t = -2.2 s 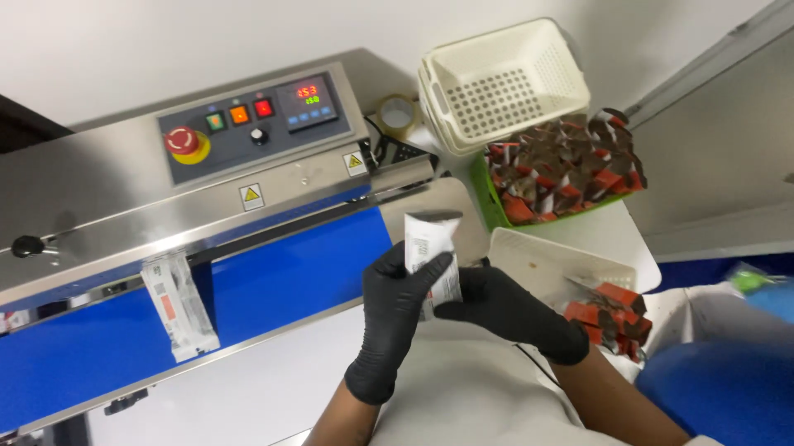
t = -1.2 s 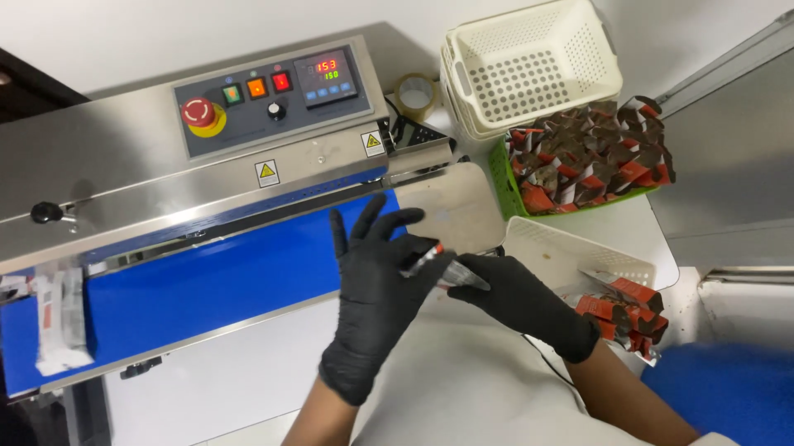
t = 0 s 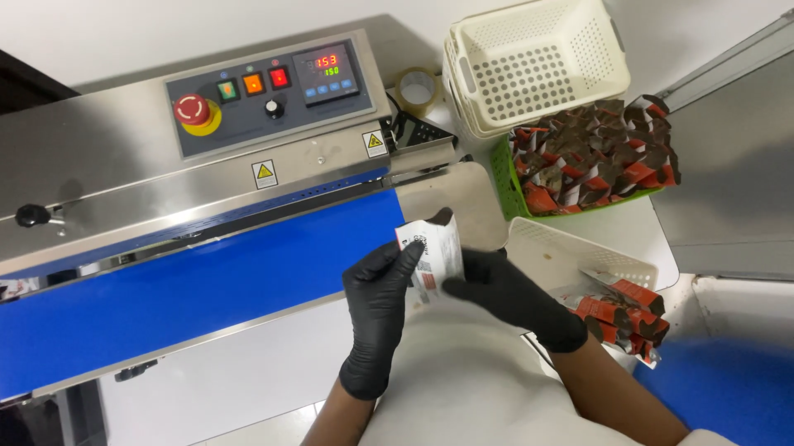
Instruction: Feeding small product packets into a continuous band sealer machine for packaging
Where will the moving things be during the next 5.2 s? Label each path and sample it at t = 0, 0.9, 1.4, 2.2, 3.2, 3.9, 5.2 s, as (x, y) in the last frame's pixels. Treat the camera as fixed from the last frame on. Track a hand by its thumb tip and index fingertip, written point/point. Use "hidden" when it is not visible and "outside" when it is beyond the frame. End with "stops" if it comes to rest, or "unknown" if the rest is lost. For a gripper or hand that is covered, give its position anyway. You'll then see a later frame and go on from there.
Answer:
white and orange snack packet: (432, 256) (411, 213) (341, 235) (341, 235) (341, 235) hidden hidden
white and orange snack packet: hidden hidden hidden (527, 303) (418, 211) (400, 191) (33, 327)
left hand: (426, 248)/(416, 243) (388, 178)/(391, 190) (293, 257)/(294, 251) (504, 311)/(497, 260) (420, 197)/(406, 205) (383, 174)/(382, 182) (500, 299)/(498, 252)
right hand: (432, 289)/(429, 268) (415, 181)/(421, 182) (464, 210)/(462, 205) (528, 308)/(534, 280) (426, 253)/(430, 223) (406, 180)/(412, 179) (546, 273)/(534, 261)

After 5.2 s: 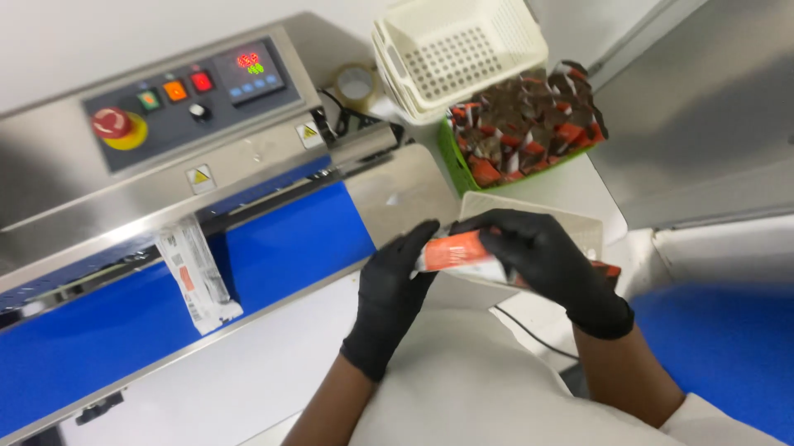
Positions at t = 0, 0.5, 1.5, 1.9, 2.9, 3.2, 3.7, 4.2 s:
white and orange snack packet: (462, 255) (334, 211) (352, 209) (318, 170) (291, 165) outside stops
white and orange snack packet: hidden hidden hidden hidden hidden hidden (562, 250) (408, 233)
left hand: (446, 267)/(435, 221) (409, 216)/(389, 211) (355, 193)/(325, 164) (365, 204)/(356, 202) (285, 194)/(286, 201) (227, 275)/(232, 272) (368, 278)/(355, 240) (449, 255)/(409, 218)
right hand: (479, 231)/(467, 222) (387, 281)/(383, 261) (380, 266)/(385, 255) (389, 221)/(388, 204) (339, 172)/(343, 171) (463, 201)/(461, 192) (565, 249)/(568, 243) (431, 279)/(421, 244)

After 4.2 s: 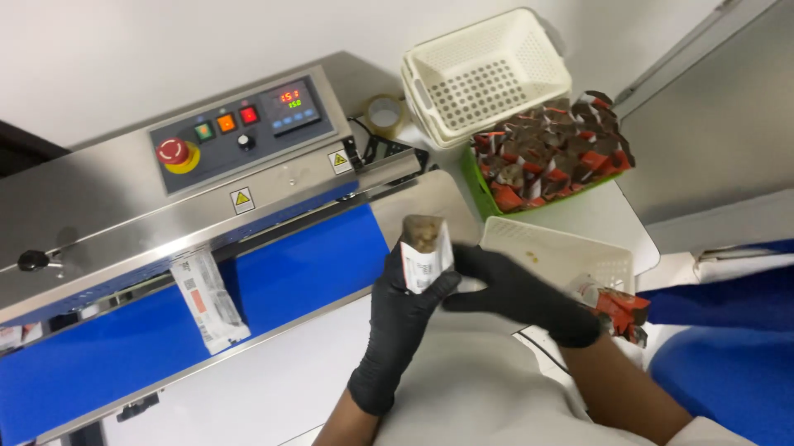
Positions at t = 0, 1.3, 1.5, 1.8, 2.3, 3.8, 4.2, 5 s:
white and orange snack packet: (426, 254) (357, 180) (344, 207) (34, 333) (34, 333) (34, 333) (34, 333) hidden
white and orange snack packet: hidden hidden hidden hidden (608, 292) (363, 233) (378, 207) (302, 219)
left hand: (464, 277)/(427, 240) (366, 183)/(362, 192) (333, 204)/(330, 208) (277, 259)/(275, 256) (349, 284)/(351, 279) (375, 210)/(363, 208) (387, 198)/(385, 204) (278, 256)/(279, 249)
right hand: (447, 299)/(438, 265) (391, 192)/(397, 193) (366, 195)/(369, 192) (426, 206)/(424, 203) (623, 290)/(624, 282) (387, 275)/(382, 257) (404, 204)/(405, 199) (414, 196)/(414, 197)

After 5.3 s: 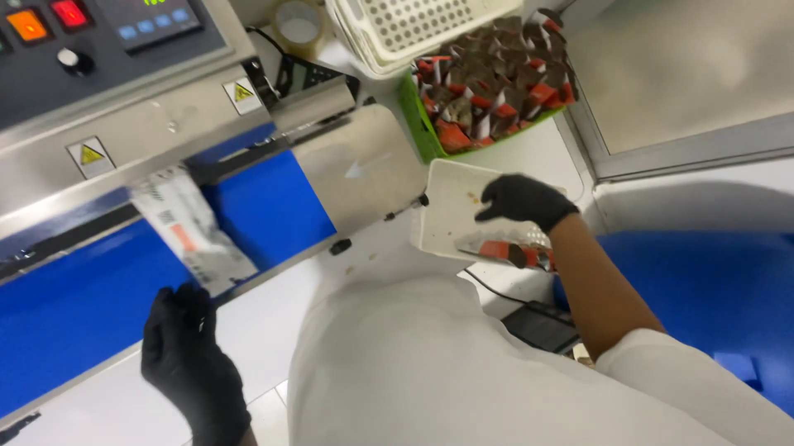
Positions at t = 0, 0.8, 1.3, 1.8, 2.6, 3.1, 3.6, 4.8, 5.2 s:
white and orange snack packet: hidden (384, 271) (295, 240) (301, 270) (310, 247) (295, 193) (278, 149) (109, 289) (109, 289)
white and orange snack packet: hidden hidden hidden hidden hidden hidden hidden (486, 252) (354, 222)
left hand: (190, 306)/(168, 292) (416, 248)/(367, 198) (357, 214)/(319, 180) (391, 256)/(364, 241) (367, 207)/(332, 190) (327, 165)/(320, 172) (273, 138)/(278, 147) (415, 285)/(376, 221) (400, 240)/(368, 213)
right hand: (473, 221)/(480, 204) (429, 291)/(401, 195) (337, 261)/(341, 256) (361, 244)/(342, 192) (348, 260)/(344, 239) (341, 172)/(342, 159) (297, 132)/(306, 129) (498, 255)/(490, 252) (396, 265)/(363, 199)

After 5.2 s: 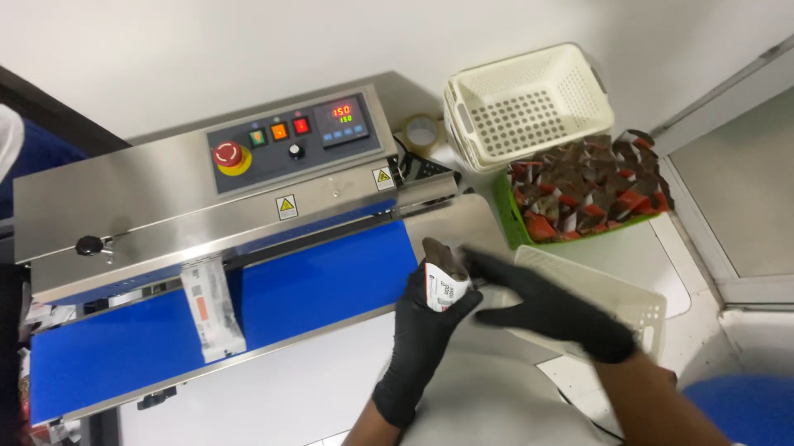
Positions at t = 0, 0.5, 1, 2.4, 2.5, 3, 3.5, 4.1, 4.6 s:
white and orange snack packet: (443, 278) (408, 202) (417, 294) (374, 115) (367, 109) (381, 165) (371, 176) (368, 181) (235, 339)
left hand: (478, 299)/(455, 273) (457, 256)/(447, 249) (475, 317)/(462, 314) (428, 222)/(420, 229) (431, 218)/(422, 226) (430, 243)/(422, 244) (422, 215)/(420, 224) (373, 212)/(373, 217) (316, 330)/(309, 319)
right hand: (472, 316)/(454, 260) (437, 304)/(434, 296) (479, 279)/(480, 279) (430, 230)/(429, 221) (432, 229)/(433, 221) (439, 239)/(438, 225) (435, 223)/(440, 222) (398, 209)/(405, 205) (555, 260)/(551, 253)

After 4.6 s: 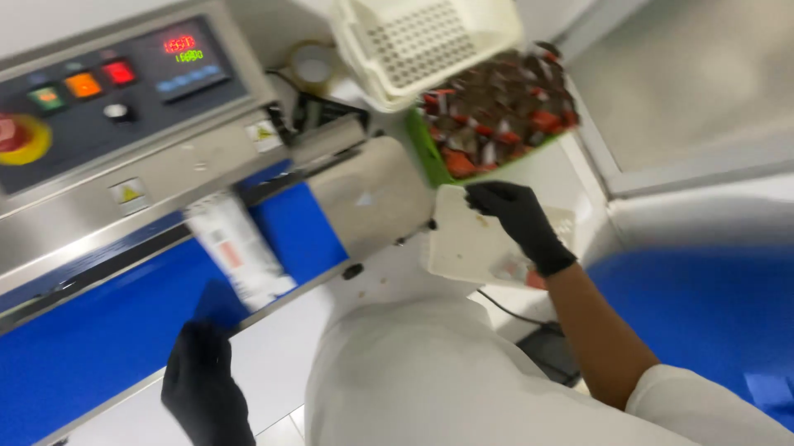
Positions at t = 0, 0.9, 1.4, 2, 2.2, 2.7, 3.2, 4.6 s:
white and orange snack packet: hidden (517, 273) (397, 283) (388, 247) (354, 266) (332, 257) (304, 188) (153, 328)
white and orange snack packet: hidden hidden (555, 274) (555, 274) (555, 274) (555, 274) (555, 274) (516, 253)
left hand: (221, 336)/(208, 326) (318, 311)/(310, 289) (433, 260)/(379, 226) (409, 239)/(388, 230) (391, 238)/(366, 224) (338, 219)/(330, 218) (307, 169)/(312, 176) (410, 308)/(383, 266)
right hand: (471, 199)/(467, 191) (511, 254)/(509, 249) (406, 297)/(391, 249) (377, 296)/(407, 290) (358, 289)/(373, 288) (366, 225)/(363, 207) (331, 168)/(340, 168) (535, 254)/(530, 244)

